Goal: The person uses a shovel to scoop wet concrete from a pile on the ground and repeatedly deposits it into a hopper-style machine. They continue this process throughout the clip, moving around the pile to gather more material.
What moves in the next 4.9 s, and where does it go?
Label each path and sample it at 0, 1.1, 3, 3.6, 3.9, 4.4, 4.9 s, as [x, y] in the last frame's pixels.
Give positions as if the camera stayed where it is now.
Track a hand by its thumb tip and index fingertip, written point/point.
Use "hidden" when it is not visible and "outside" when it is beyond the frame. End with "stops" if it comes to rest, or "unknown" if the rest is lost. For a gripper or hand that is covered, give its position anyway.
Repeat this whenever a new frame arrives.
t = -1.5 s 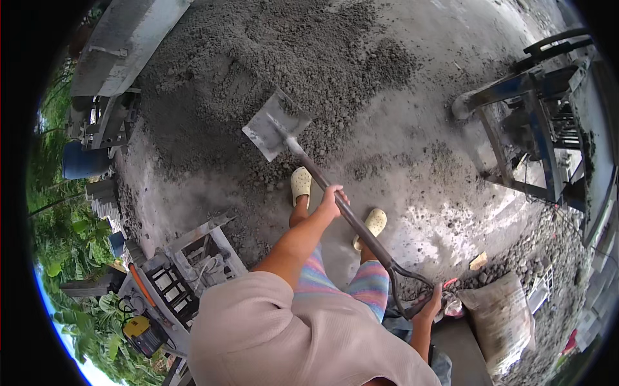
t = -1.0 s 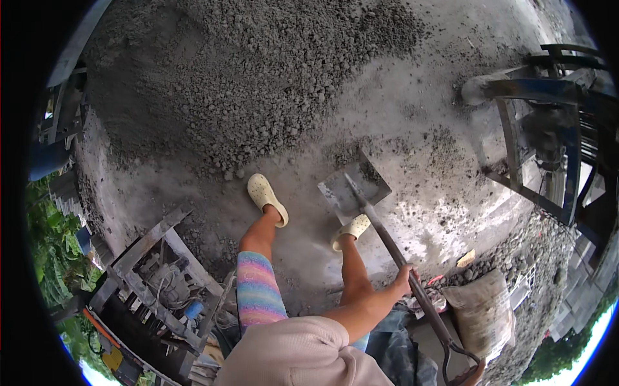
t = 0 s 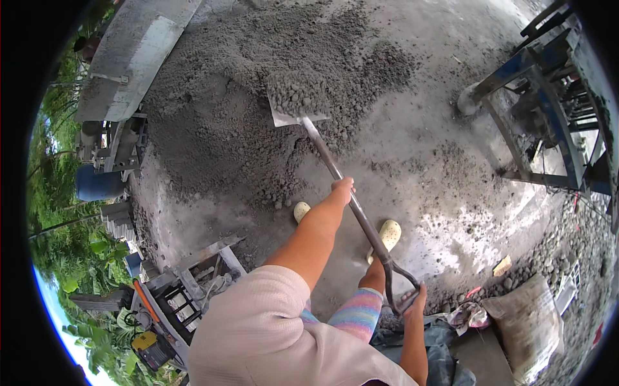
metal shovel with D-handle: [339, 179] [350, 234] [288, 220] [259, 114] [255, 151] [350, 256] [303, 251]
left hand: [352, 181]/[349, 182] [365, 230]/[366, 236] [301, 219]/[300, 222] [263, 103]/[253, 105] [265, 141]/[265, 146] [367, 246]/[367, 251] [323, 259]/[326, 258]
right hand: [424, 284]/[413, 289] [434, 277]/[434, 281] [400, 306]/[389, 313] [330, 232]/[321, 241] [367, 260]/[357, 270] [446, 325]/[443, 328] [370, 286]/[371, 290]

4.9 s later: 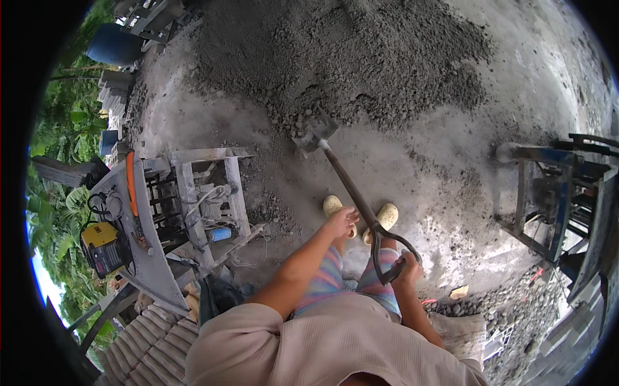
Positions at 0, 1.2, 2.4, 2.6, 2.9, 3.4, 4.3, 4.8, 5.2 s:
metal shovel with D-handle: [355, 195] [341, 163] [324, 131] [323, 135] [326, 136] [308, 135] [346, 54] [391, 207] [341, 108]
left hand: [352, 211]/[354, 211] [237, 231]/[240, 231] [323, 129]/[326, 139] [323, 130]/[325, 138] [323, 131]/[322, 135] [316, 124]/[313, 126] [354, 29]/[350, 34] [403, 206]/[398, 210] [345, 99]/[341, 103]
right hand: [407, 252]/[404, 255] [396, 202]/[390, 209] [417, 192]/[407, 200] [428, 201]/[416, 208] [429, 200]/[420, 205] [410, 274]/[398, 273] [407, 207]/[391, 213] [426, 377]/[411, 375] [418, 219]/[404, 223]

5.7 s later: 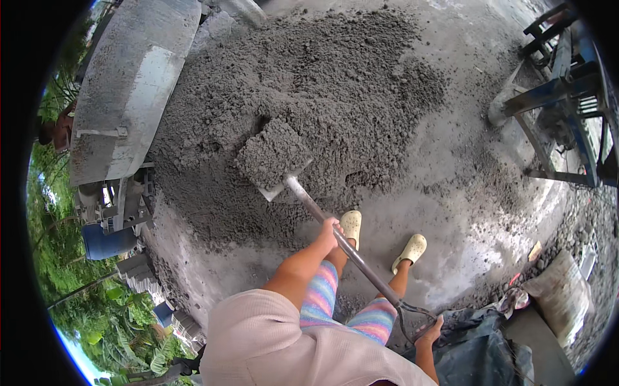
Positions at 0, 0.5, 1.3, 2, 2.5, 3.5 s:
metal shovel with D-handle: [335, 234] [325, 179] [433, 252] [345, 236] [325, 187] [428, 246]
left hand: [337, 220]/[335, 224] [312, 140]/[305, 145] [436, 241]/[436, 246] [346, 224]/[345, 229] [309, 149]/[299, 150] [429, 235]/[429, 241]
right hand: [442, 317]/[430, 320] [423, 282]/[411, 290] [540, 335]/[534, 333] [445, 314]/[437, 318] [401, 285]/[400, 292] [524, 318]/[517, 322]

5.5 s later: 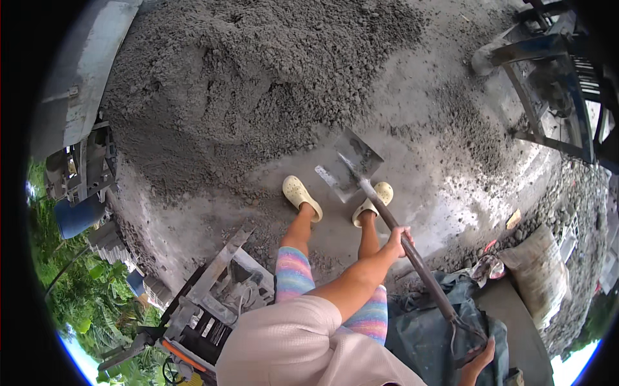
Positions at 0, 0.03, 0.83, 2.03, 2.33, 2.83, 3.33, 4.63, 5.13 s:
metal shovel with D-handle: [402, 239] [404, 238] [330, 202] [361, 208] [394, 205] [267, 185] [250, 186] [381, 247] [274, 235]
left hand: [407, 225]/[403, 231] [409, 224]/[406, 230] [327, 187]/[324, 191] [367, 193]/[364, 200] [398, 192]/[397, 202] [272, 173]/[270, 179] [258, 170]/[254, 175] [350, 199]/[353, 211] [244, 170]/[250, 187]
right hand: [494, 339]/[483, 343] [497, 336]/[487, 340] [441, 263]/[435, 268] [482, 294]/[474, 297] [524, 306]/[513, 314] [389, 257]/[382, 264] [381, 293]/[373, 297] [498, 311]/[487, 315] [443, 303]/[431, 305]

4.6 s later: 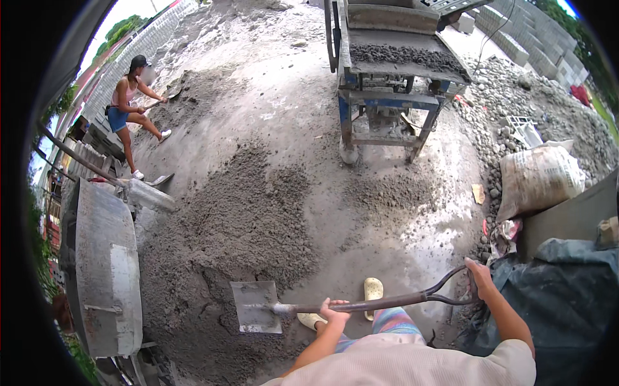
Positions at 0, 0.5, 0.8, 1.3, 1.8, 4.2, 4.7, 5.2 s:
metal shovel with D-handle: [348, 307] [287, 334] [275, 345] [274, 350] [276, 350] [275, 329] stops
left hand: [325, 300]/[331, 305] [261, 320]/[269, 326] [253, 332]/[260, 337] [262, 341]/[265, 344] [268, 345]/[271, 348] [260, 340]/[259, 340] stops
right hand: [467, 263]/[467, 273] [399, 301]/[402, 309] [362, 315]/[373, 315] [283, 346]/[305, 331] [261, 346]/[283, 330] unknown

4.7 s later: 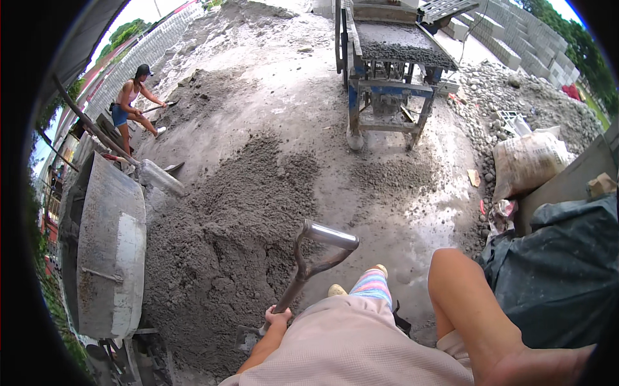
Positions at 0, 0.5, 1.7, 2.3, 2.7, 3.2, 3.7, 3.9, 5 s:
metal shovel with D-handle: [288, 296] [291, 297] [302, 298] [308, 303] [315, 286] [320, 245] [332, 245] [322, 253] [328, 247]
left hand: [271, 308]/[272, 308] [273, 308]/[274, 308] [281, 309]/[283, 311] [282, 304]/[286, 307] [294, 288]/[297, 291] [302, 256]/[305, 258] [323, 256]/[326, 258] [320, 262]/[323, 265] [323, 256]/[325, 259]

